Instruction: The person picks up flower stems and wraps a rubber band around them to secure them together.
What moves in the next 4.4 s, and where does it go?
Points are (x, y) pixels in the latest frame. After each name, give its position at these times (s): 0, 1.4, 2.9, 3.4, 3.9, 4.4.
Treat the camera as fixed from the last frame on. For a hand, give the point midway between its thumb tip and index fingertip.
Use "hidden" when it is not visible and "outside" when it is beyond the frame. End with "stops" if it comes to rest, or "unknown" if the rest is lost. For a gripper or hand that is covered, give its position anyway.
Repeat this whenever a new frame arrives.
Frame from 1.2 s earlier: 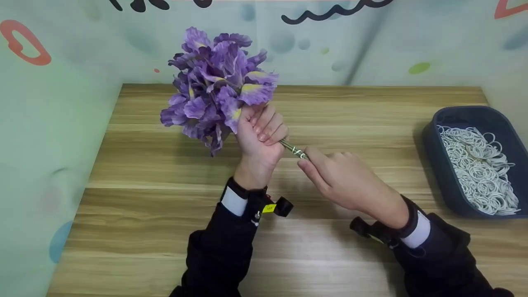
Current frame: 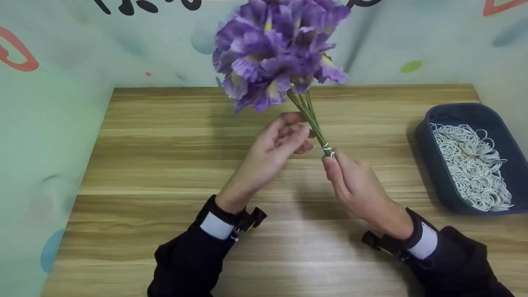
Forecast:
bunch of purple artificial flowers: (289, 74) (305, 116) (298, 133) stops
left hand: (306, 119) (304, 151) (297, 162) stops
right hand: (325, 161) (300, 187) (301, 199) stops

